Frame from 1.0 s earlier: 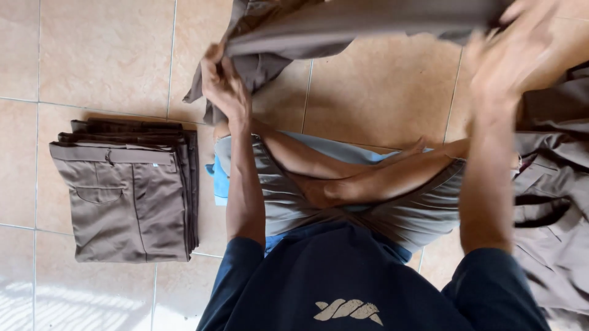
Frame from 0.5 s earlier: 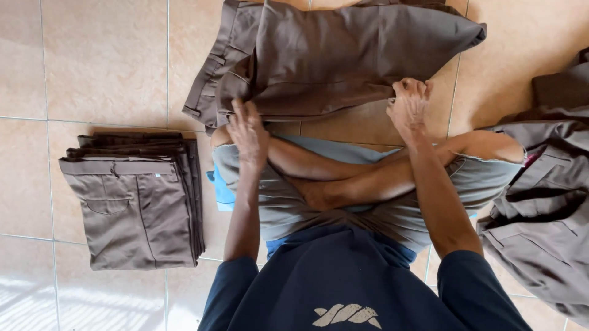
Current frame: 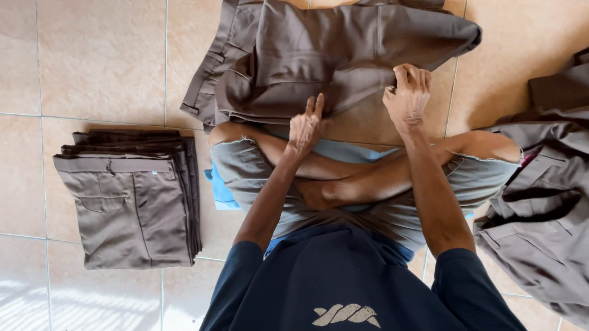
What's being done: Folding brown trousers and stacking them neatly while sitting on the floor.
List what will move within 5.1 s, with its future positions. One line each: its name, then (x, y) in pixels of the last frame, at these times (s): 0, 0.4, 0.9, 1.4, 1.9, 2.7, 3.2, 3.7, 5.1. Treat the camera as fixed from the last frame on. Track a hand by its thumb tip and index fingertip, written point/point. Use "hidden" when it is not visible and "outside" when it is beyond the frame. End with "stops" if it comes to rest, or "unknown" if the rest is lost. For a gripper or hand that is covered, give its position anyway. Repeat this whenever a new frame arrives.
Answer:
brown trousers: (318, 57) (303, 69) (303, 64) (300, 63) (303, 70) (302, 73) (300, 71) (296, 70) (295, 65)
left hand: (326, 122)/(318, 98) (296, 108)/(299, 87) (280, 94)/(282, 76) (267, 101)/(273, 80) (265, 127)/(267, 112) (261, 123)/(263, 106) (261, 123)/(262, 107) (260, 123)/(259, 107) (239, 113)/(240, 113)
right hand: (395, 87)/(393, 71) (418, 64)/(426, 51) (421, 50)/(421, 25) (366, 88)/(366, 84) (406, 55)/(400, 42) (352, 117)/(357, 121) (376, 112)/(376, 93) (384, 96)/(376, 89) (373, 113)/(370, 105)

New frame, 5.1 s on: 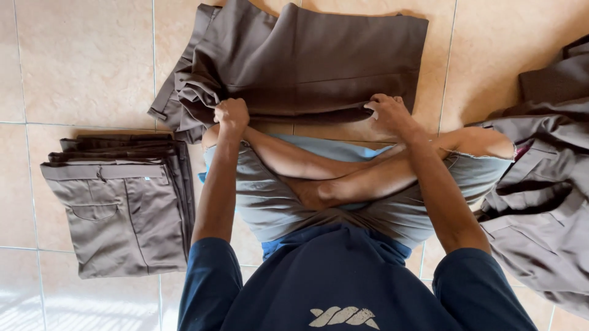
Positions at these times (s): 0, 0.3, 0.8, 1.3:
left hand: (236, 113)/(237, 114) (267, 111)/(257, 94) (328, 100)/(314, 81) (284, 98)/(279, 101)
right hand: (374, 117)/(371, 108) (409, 78)/(426, 74) (408, 80)/(411, 79) (364, 91)/(387, 66)

